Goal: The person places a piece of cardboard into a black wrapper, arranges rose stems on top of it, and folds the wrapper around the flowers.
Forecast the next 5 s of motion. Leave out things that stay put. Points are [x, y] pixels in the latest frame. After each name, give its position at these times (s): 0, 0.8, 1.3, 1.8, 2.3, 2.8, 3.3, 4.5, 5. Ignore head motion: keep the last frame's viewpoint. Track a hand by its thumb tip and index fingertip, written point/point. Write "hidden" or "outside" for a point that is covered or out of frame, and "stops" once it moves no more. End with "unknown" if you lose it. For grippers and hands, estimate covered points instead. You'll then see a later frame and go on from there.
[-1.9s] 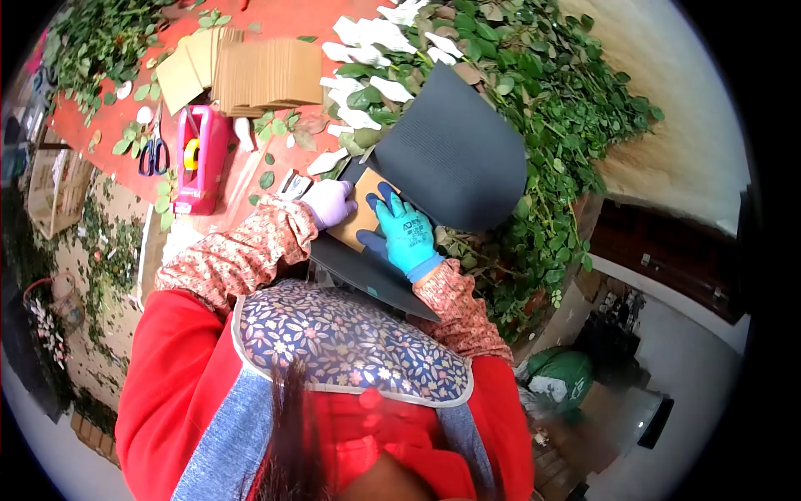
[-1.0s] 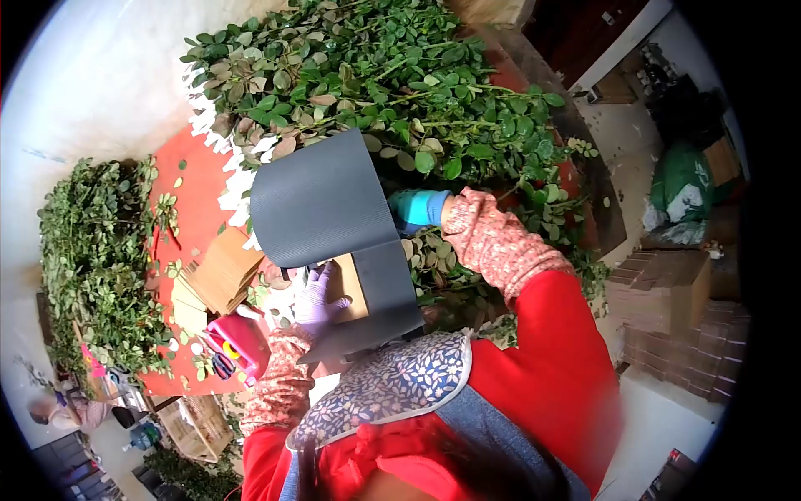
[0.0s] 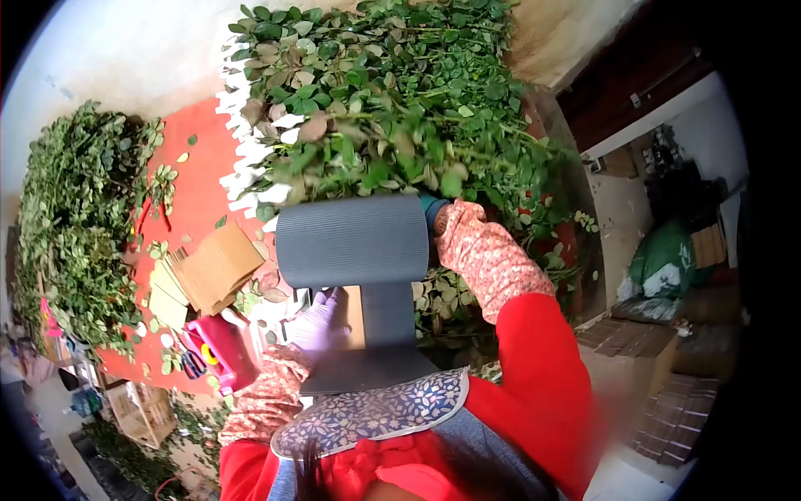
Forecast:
black corrugated wrapper: [357, 276] [365, 304] [361, 288] stops
bunch of leafy roses: hidden hidden hidden [340, 80] [358, 71] [382, 95] [395, 73] hidden [406, 313]
right hand: [389, 204]/[381, 200] [349, 263]/[348, 273] [344, 230]/[344, 224] [371, 102]/[362, 94] [393, 91]/[385, 76] [417, 103]/[409, 87] [410, 98]/[401, 72] unknown

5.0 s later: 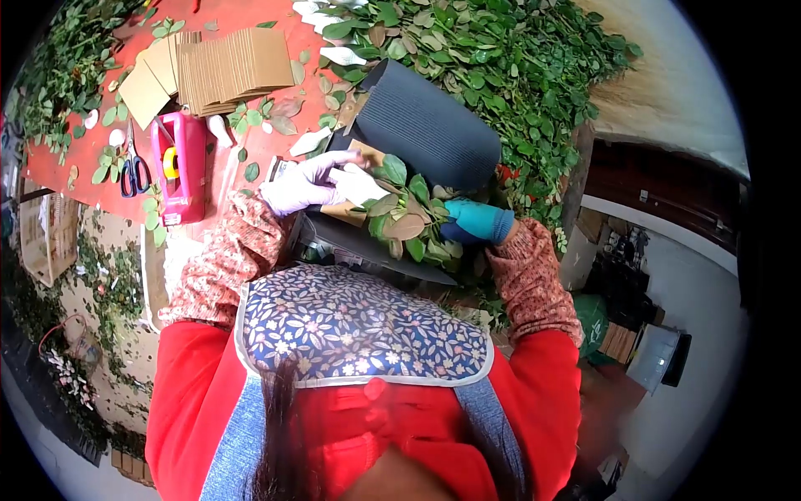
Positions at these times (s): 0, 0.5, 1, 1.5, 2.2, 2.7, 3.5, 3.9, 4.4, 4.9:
bunch of leafy roses: [413, 215] [397, 220] [397, 215] [413, 214] stops
small bunch of leafy roses: hidden hidden hidden hidden [434, 17] [425, 30] [636, 98] [413, 204] [425, 203] [421, 200]
white net bud sleeve: hidden hidden hidden hidden hidden hidden hidden [355, 160] [394, 165] [382, 172]
left hand: [341, 197]/[360, 158] [345, 204]/[348, 175] [334, 203]/[358, 192] [351, 208]/[367, 195] [355, 210]/[371, 199] [353, 209]/[368, 199] [345, 193]/[358, 178] [342, 197]/[355, 180] [335, 198]/[357, 177] [341, 198]/[371, 172]
right hand: [440, 230]/[435, 222] [419, 231]/[429, 225] [436, 211]/[438, 208] [535, 154]/[535, 153] [475, 51]/[471, 40] [447, 43]/[450, 20] [635, 142]/[648, 123] [461, 212]/[456, 200] [464, 209]/[462, 204] [458, 212]/[465, 190]

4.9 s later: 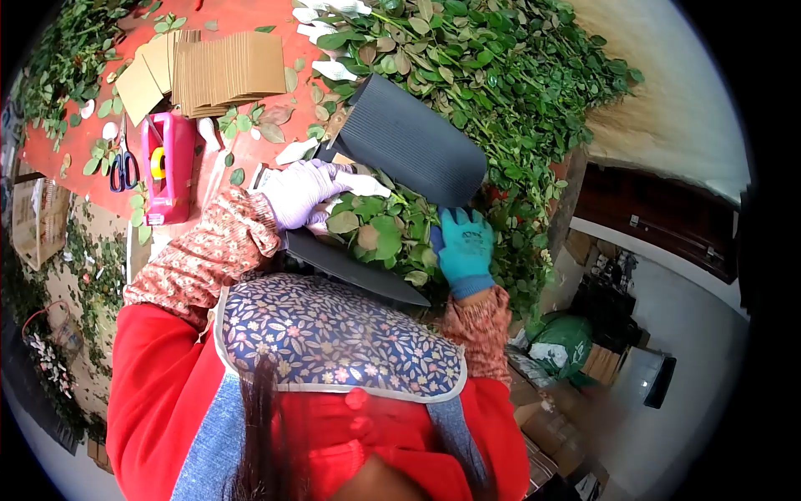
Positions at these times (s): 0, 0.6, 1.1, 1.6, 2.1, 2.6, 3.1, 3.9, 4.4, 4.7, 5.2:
small bunch of leafy roses: [400, 215] [401, 211] [383, 202] [372, 209] [370, 208] [370, 205] [374, 199] [408, 211] [408, 211] [408, 211] [371, 195]
pink rose stem: hidden hidden hidden hidden [379, 194] [375, 191] [380, 189] [604, 348] hidden hidden hidden
white net bud sleeve: [363, 185] [382, 180] [356, 168] [343, 177] [327, 168] [276, 150] hidden hidden hidden hidden hidden
left hand: [320, 210]/[352, 185] [326, 209]/[351, 185] [336, 195]/[335, 172] [323, 164]/[318, 169] [328, 166]/[328, 165] [251, 127]/[256, 135] [236, 228]/[244, 206] [332, 189]/[341, 183] [341, 180]/[350, 174] [306, 177]/[316, 166] [316, 191]/[323, 177]
right hand: [438, 229]/[446, 208] [413, 203]/[411, 184] [385, 196]/[386, 185] [380, 200]/[383, 191] [380, 202]/[383, 191] [382, 204]/[385, 190] [380, 203]/[384, 183] [630, 368]/[636, 355] [502, 358]/[500, 349] [471, 249]/[450, 226] [357, 232]/[371, 213]

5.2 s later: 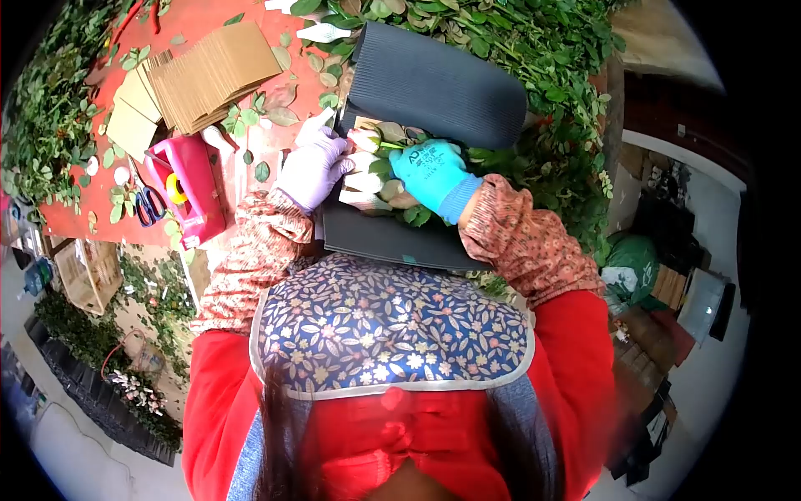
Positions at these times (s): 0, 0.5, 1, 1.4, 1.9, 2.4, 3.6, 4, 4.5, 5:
peach rose stem: hidden hidden hidden hidden hidden hidden [369, 199] [369, 199] [374, 204] [386, 206]
white net bud sleeve: [363, 182] [363, 182] [367, 183] [357, 179] [302, 164] hidden hidden hidden hidden hidden
left hand: [346, 163]/[348, 147] [297, 165]/[292, 167] [361, 184]/[350, 178] [337, 178]/[327, 174] [292, 172]/[291, 178] [354, 196]/[347, 193] [295, 214]/[298, 202] [336, 186]/[337, 174] [332, 210]/[357, 209] [339, 209]/[354, 211]
right hand: [401, 194]/[411, 171] [400, 179]/[403, 160] [398, 191]/[400, 178] [399, 190]/[400, 179] [400, 185]/[404, 178] [394, 209]/[397, 201] [398, 207]/[394, 199] [386, 207]/[397, 205] [392, 208]/[394, 203] [388, 189]/[398, 178]

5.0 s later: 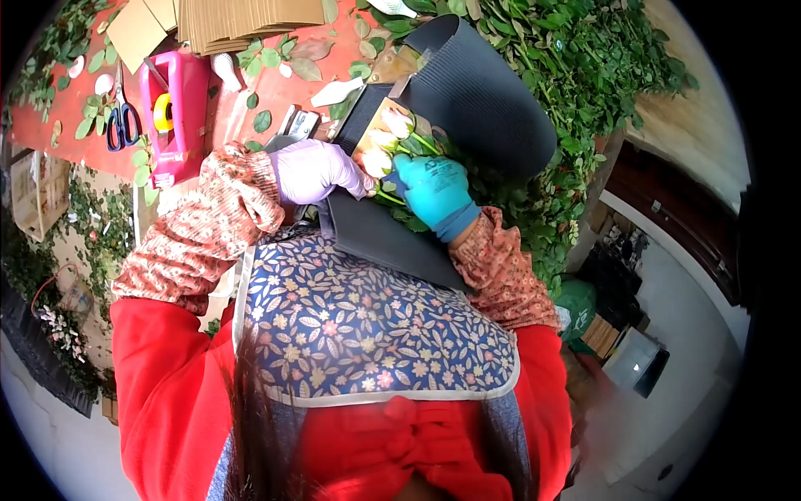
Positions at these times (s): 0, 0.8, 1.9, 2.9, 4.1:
bunch of leafy roses: [417, 163] [417, 163] [417, 163] [417, 163] [439, 180]
peach rose stem: [388, 197] [423, 193] [506, 332] hidden hidden
left hand: [339, 187]/[354, 192] [383, 186]/[405, 176] [367, 178]/[385, 154] [349, 167]/[358, 140] [354, 143]/[368, 131]
right hand: [393, 180]/[405, 172] [420, 193]/[418, 175] [515, 345]/[517, 337] [390, 196]/[394, 192] [404, 188]/[415, 183]

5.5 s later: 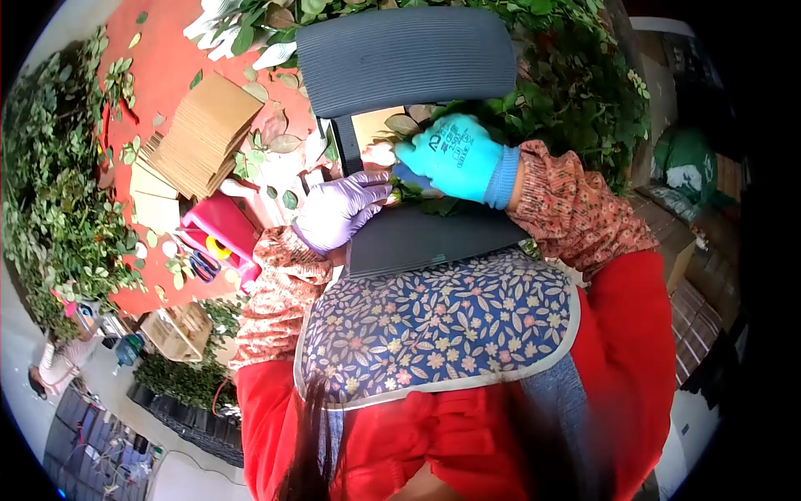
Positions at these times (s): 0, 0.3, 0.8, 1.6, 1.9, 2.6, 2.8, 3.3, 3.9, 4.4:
leafy rose with white net sleeve: hidden hidden hidden outside hidden hidden hidden [442, 124] [450, 129] [433, 126]
left hand: [378, 205]/[390, 191] [373, 207]/[390, 196] [383, 211]/[389, 176] [378, 202]/[385, 173] [373, 197]/[380, 170] [375, 200]/[377, 170] [372, 198]/[378, 169] [373, 190]/[378, 174] [364, 163]/[371, 133] [367, 137]/[358, 134]
right hand: [419, 168]/[415, 154] [403, 171]/[406, 152] [411, 165]/[405, 156] outside unknown

